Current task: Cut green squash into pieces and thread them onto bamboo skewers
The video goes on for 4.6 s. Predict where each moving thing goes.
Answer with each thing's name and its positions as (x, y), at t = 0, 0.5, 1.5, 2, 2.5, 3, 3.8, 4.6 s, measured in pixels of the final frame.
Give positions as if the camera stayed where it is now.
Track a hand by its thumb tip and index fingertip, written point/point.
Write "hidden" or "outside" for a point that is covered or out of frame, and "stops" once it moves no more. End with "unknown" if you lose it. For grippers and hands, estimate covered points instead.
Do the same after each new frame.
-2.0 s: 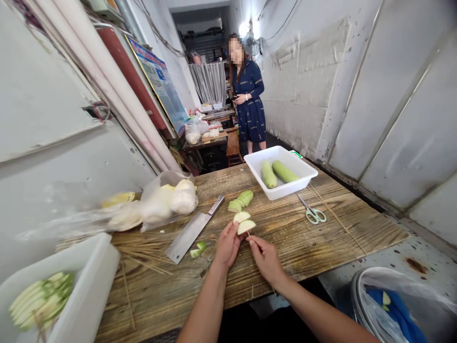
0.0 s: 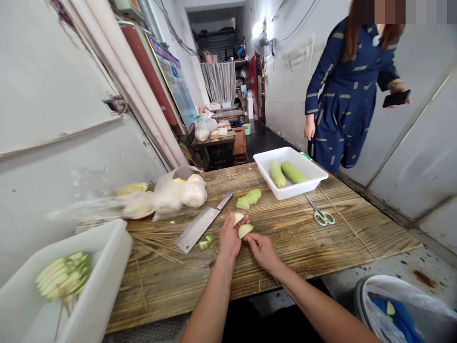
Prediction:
bamboo skewer with squash slices: (246, 231) (271, 221) (268, 225) (259, 234) stops
half-moon squash slice: (242, 204) (242, 204) (243, 205) (234, 209) (237, 209) (239, 210) (244, 211) (246, 212)
left hand: (235, 214)/(239, 214) (239, 214)/(235, 209) (237, 203)/(238, 200) (227, 207)/(235, 203) (231, 208)/(238, 203) (234, 208)/(239, 204) (240, 210)/(247, 207) (242, 211)/(247, 208)
right hand: (249, 237)/(242, 243) (272, 228)/(266, 230) (273, 232)/(264, 236) (263, 240)/(256, 244) stops

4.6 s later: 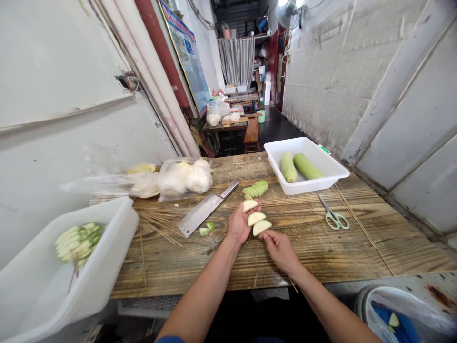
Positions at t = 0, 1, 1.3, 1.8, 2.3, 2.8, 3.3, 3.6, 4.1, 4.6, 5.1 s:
bamboo skewer with squash slices: (261, 228) (262, 225) (262, 224) (266, 221) (268, 219) (264, 219) (268, 216) (258, 214) (253, 213) (250, 221) (252, 219)
half-moon squash slice: (250, 205) (254, 207) (253, 205) (258, 201) (258, 200) (253, 200) (260, 197) (251, 195) (245, 196) stops
left hand: (245, 203)/(251, 201) (250, 204)/(256, 202) (246, 202)/(256, 200) (243, 201)/(254, 200) (249, 203)/(258, 200) (245, 202)/(253, 199) (262, 213)/(268, 212) (254, 205)/(266, 206) (253, 206)/(259, 206) (242, 200)/(249, 200) (238, 198)/(252, 201)
right hand: (265, 235)/(257, 239) (265, 233)/(258, 237) (266, 231)/(258, 234) (268, 229)/(262, 233) (275, 227)/(271, 232) (269, 228)/(266, 233) (271, 226)/(269, 230) (261, 222)/(256, 225) (254, 221)/(252, 227) stops

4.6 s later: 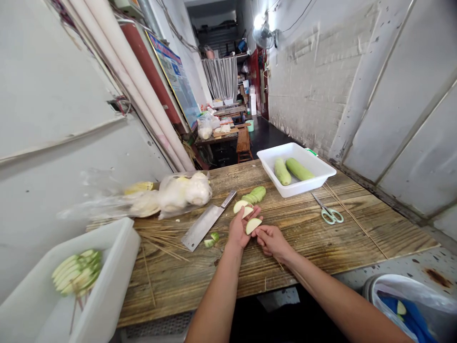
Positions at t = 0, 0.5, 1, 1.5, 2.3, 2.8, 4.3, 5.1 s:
bamboo skewer with squash slices: (253, 226) (255, 223) (253, 229) (280, 217) (266, 235) (255, 238) (255, 236) (255, 234)
half-moon squash slice: (241, 206) (243, 203) (240, 211) (271, 202) (254, 219) (243, 223) (243, 221) (244, 219)
half-moon squash slice: (247, 199) (247, 199) (247, 199) (247, 199) (232, 210) (233, 208) (236, 208) (240, 209)
left hand: (243, 207)/(250, 206) (239, 205)/(253, 206) (237, 207)/(244, 205) (251, 213)/(245, 201) (229, 206)/(234, 202) (222, 204)/(234, 201) (227, 203)/(237, 201) (232, 204)/(241, 202)
right hand: (255, 229)/(254, 236) (256, 227)/(256, 234) (255, 233)/(256, 239) (281, 222)/(279, 227) (269, 240)/(269, 247) (257, 242)/(258, 250) (256, 240)/(257, 247) (256, 238)/(257, 245)

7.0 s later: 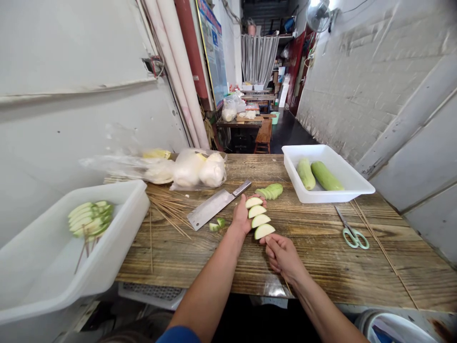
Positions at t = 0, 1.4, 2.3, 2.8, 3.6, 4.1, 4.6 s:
bamboo skewer with squash slices: (264, 230) (262, 231) (263, 236) (264, 234) (264, 232) (268, 227) (258, 215)
half-moon squash slice: (257, 211) (255, 213) (256, 216) (256, 215) (256, 214) (264, 207) (251, 197)
half-moon squash slice: (253, 202) (250, 202) (249, 203) (251, 203) (253, 204) (263, 197) (247, 188)
left hand: (245, 194)/(257, 196) (239, 193)/(255, 192) (243, 194)/(256, 194) (245, 195)/(257, 196) (245, 195)/(260, 197) (258, 197)/(262, 191) (235, 191)/(247, 189)

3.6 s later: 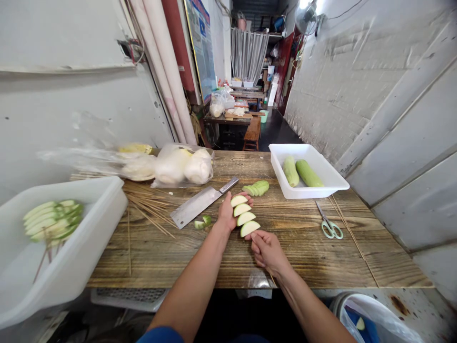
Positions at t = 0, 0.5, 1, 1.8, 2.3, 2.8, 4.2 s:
bamboo skewer with squash slices: (249, 228) (254, 222) (244, 211) (32, 208) (26, 223) (44, 223) (44, 223)
half-moon squash slice: (241, 210) (250, 203) (237, 193) outside outside (3, 218) hidden
half-moon squash slice: (239, 200) (249, 193) (233, 184) outside outside outside hidden
left hand: (232, 191)/(246, 193) (244, 193)/(248, 188) (221, 187)/(234, 185) unknown
right hand: (251, 232)/(248, 239) (255, 229)/(251, 233) (253, 237)/(247, 235) (56, 220)/(61, 231) (28, 235)/(40, 237) (248, 212)/(248, 205) unknown

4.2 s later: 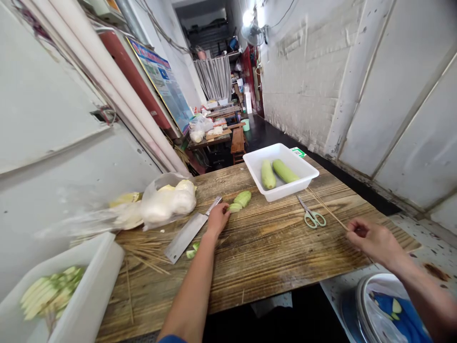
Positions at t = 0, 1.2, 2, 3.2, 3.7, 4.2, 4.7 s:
bare bamboo skewer: hidden (274, 230) (235, 235) (230, 246) (228, 252) (229, 246) (232, 249)
half-moon squash slice: (235, 208) (225, 219) (220, 218) (213, 218) (205, 218) (205, 217) (212, 216)
left hand: (231, 213)/(231, 207) (218, 211)/(228, 211) (212, 212)/(222, 210) (202, 215)/(211, 209) (193, 218)/(202, 209) (191, 216)/(203, 209) (198, 214)/(210, 207)

